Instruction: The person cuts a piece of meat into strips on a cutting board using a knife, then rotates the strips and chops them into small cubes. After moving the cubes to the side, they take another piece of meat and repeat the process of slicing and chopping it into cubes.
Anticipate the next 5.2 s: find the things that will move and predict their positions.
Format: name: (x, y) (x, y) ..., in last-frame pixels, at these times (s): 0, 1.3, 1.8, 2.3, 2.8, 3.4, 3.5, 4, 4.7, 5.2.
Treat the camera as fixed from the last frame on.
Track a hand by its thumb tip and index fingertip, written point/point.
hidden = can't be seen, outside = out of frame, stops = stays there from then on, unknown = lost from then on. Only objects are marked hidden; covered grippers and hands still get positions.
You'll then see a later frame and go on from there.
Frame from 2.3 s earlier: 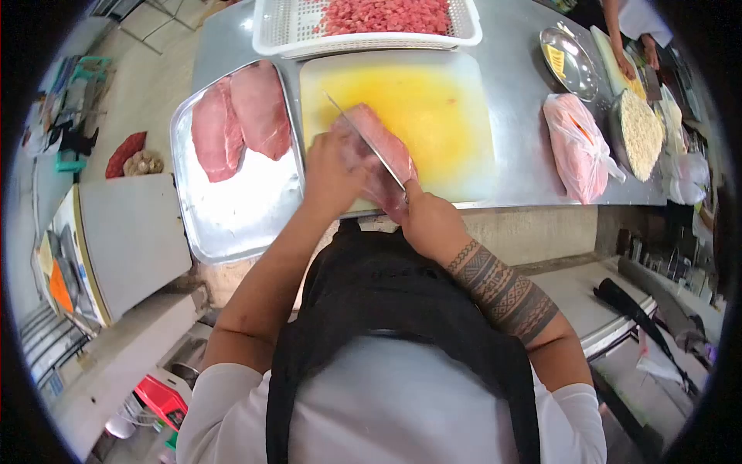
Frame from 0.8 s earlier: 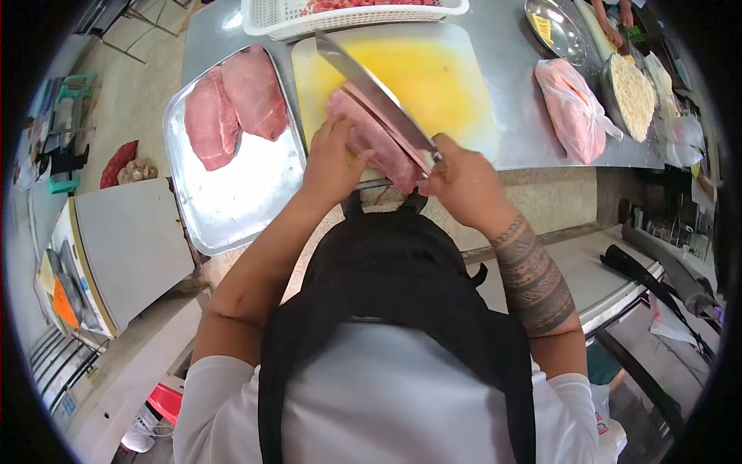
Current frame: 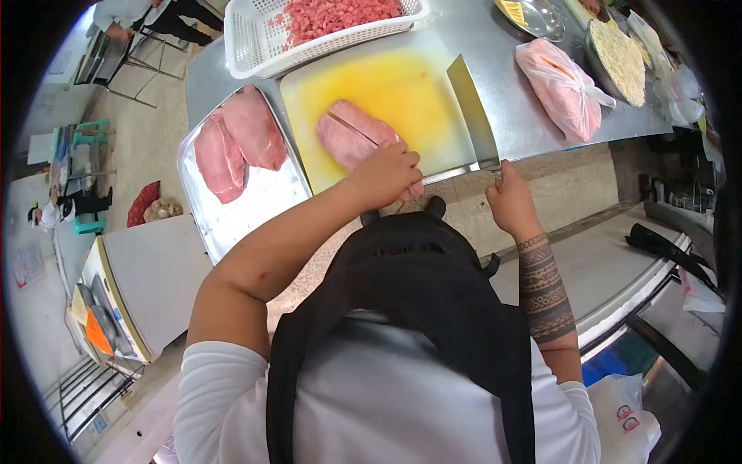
steel cleaver: (473, 113) (462, 113) (462, 109) (460, 105) (459, 104) (449, 102) (448, 103) (449, 97) (410, 109) (410, 111)
piece of raw pink meat: (364, 143) (365, 143) (365, 142) (366, 142) (366, 143) (369, 146) (369, 147) (366, 134) (367, 120) (362, 128)
left hand: (404, 188)/(410, 183) (399, 199)/(410, 191) (405, 195)/(411, 188) (407, 184)/(411, 176) (406, 191)/(409, 179) (387, 173)/(396, 152) (387, 188)/(383, 155) (401, 158)/(389, 122) (376, 156)/(349, 108) (352, 138)/(336, 107)
right hand: (492, 187)/(499, 171) (479, 179)/(490, 171) (477, 174)/(490, 168) (476, 172)/(487, 164) (476, 166)/(486, 158) (475, 166)/(485, 155) (474, 165)/(484, 155) (466, 159)/(476, 155) (461, 167)/(461, 154) (459, 169)/(461, 148)

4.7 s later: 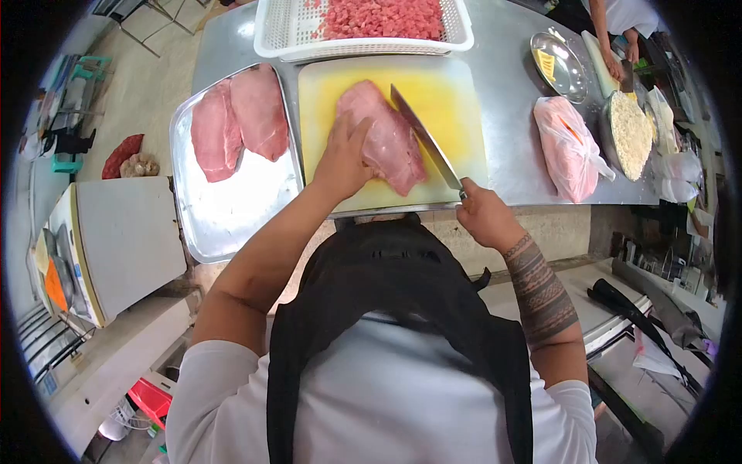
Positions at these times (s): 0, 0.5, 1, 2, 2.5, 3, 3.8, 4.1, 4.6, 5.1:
steel cleaver: (427, 137) (425, 139) (392, 135) (364, 122) (393, 160) (384, 133) (340, 102) (359, 129) (386, 162) (381, 143)
piece of raw pink meat: (381, 136) (375, 143) (371, 148) (372, 138) (374, 140) (370, 139) (369, 125) (372, 138) stops
left hand: (379, 174)/(367, 119) (362, 151)/(355, 115) (358, 152)/(351, 113) (356, 153)/(349, 116) (363, 157)/(348, 117) (361, 154)/(341, 106) (359, 154)/(340, 109) (356, 155)/(339, 116) stops
right hand: (461, 206)/(464, 194) (458, 207)/(465, 187) (443, 209)/(449, 195) (398, 182)/(409, 166) (443, 230)/(445, 220) (432, 207)/(437, 196) (381, 161)/(385, 154) (407, 198)/(409, 184) (435, 229)/(436, 221) (430, 222)/(435, 210)

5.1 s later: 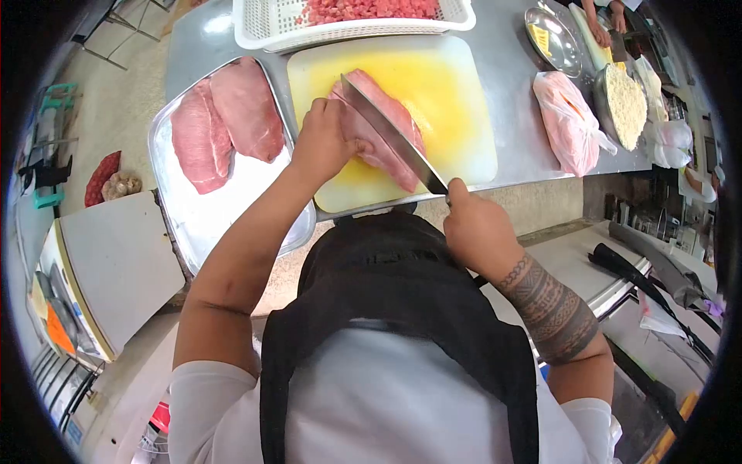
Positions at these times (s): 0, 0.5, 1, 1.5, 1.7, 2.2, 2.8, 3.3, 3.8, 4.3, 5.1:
steel cleaver: (393, 133) (362, 113) (351, 106) (361, 123) (386, 152) (382, 139) (320, 87) (353, 122) (380, 135) (328, 95) (367, 99)
piece of raw pink meat: (380, 128) (375, 119) (374, 119) (376, 128) (378, 127) (381, 130) (370, 113) (375, 124) (377, 126) (370, 112) (370, 133)
left hand: (365, 147)/(342, 107) (366, 150)/(340, 99) (366, 146)/(338, 105) (365, 145)/(338, 110) (368, 147)/(338, 109) (340, 132)/(335, 104) (347, 138)/(336, 114) (353, 140)/(336, 111) (351, 136)/(335, 117) (338, 136)/(336, 112) (343, 143)/(335, 113)
right hand: (453, 213)/(458, 201) (423, 186)/(426, 172) (406, 175)/(410, 160) (421, 196)/(419, 180) (439, 224)/(437, 209) (444, 219)/(446, 204) (365, 147)/(372, 138) (404, 187)/(406, 173) (438, 220)/(442, 207) (381, 162)/(381, 153) (415, 186)/(420, 169)

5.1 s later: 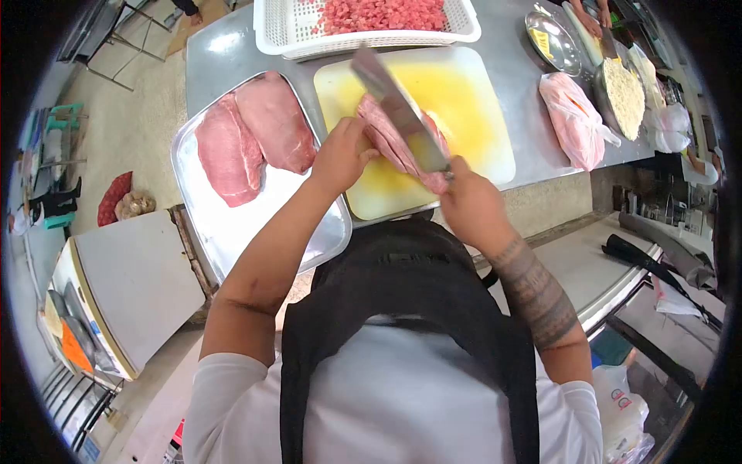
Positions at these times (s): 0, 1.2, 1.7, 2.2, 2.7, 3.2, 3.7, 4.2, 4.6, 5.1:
steel cleaver: (400, 110) (502, 150) (501, 149) (431, 133) (414, 162) (490, 126) (505, 128) stops
piece of raw pink meat: (402, 142) (421, 144) (423, 129) (423, 129) (423, 129) (423, 129) (423, 127) (446, 126) (434, 121) (438, 126)
thick strip of raw meat: hidden (410, 158) (390, 192) (360, 206) (330, 205) (337, 110) stops
left hand: (376, 152)/(366, 124) (385, 155)/(407, 128) (369, 215)/(359, 187) (360, 223)/(348, 210) (323, 215)/(322, 210) (336, 114)/(321, 116) (406, 152)/(423, 136) (441, 128)/(454, 117) (448, 163)/(441, 155) (459, 167)/(460, 151)
right hand: (449, 189)/(452, 173) (488, 215)/(497, 209) (488, 214)/(497, 208) (447, 208)/(455, 195) (456, 231)/(461, 218) (494, 198)/(498, 187) (512, 190)/(520, 185) stops

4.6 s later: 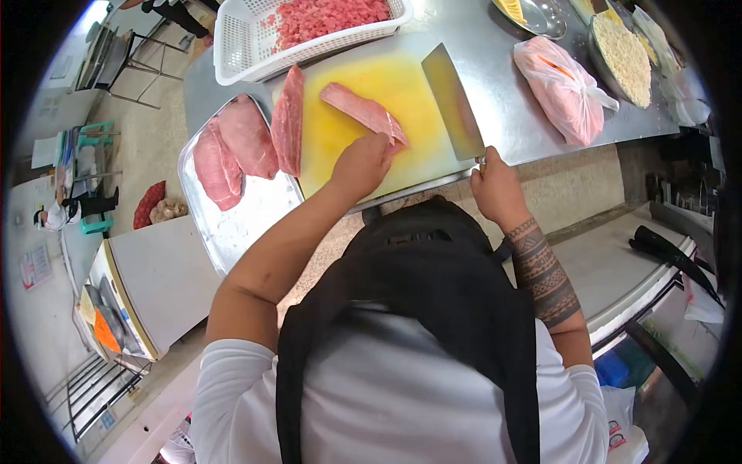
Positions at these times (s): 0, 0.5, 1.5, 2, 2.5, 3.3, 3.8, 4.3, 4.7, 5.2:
left hand: (393, 154)/(384, 147) (404, 156)/(401, 140) (393, 163)/(393, 154) (379, 165)/(387, 145) (391, 167)/(402, 153) (360, 156)/(353, 146) (378, 155)/(367, 143) (374, 149)/(380, 142) (380, 168)/(387, 163) (386, 157)/(390, 154)

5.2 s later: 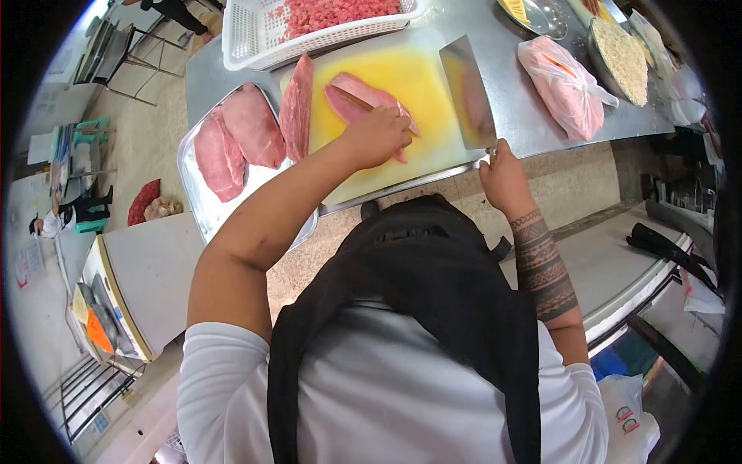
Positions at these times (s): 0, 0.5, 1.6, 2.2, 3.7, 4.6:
steel cleaver: (468, 94) (468, 94) (470, 95) (469, 114) (445, 108) (404, 105)
piece of raw pink meat: (370, 111) (367, 111) (373, 105) (378, 104) (369, 126) (390, 111)
left hand: (398, 146)/(401, 143) (396, 158)/(400, 148) (369, 129)/(382, 119) (403, 131)/(408, 104) (375, 157)/(367, 116) (411, 147)/(379, 108)
right hand: (483, 163)/(495, 154) (482, 162)/(494, 151) (480, 164)/(494, 155) (461, 182)/(469, 179) (482, 175)/(476, 153) (451, 167)/(440, 144)

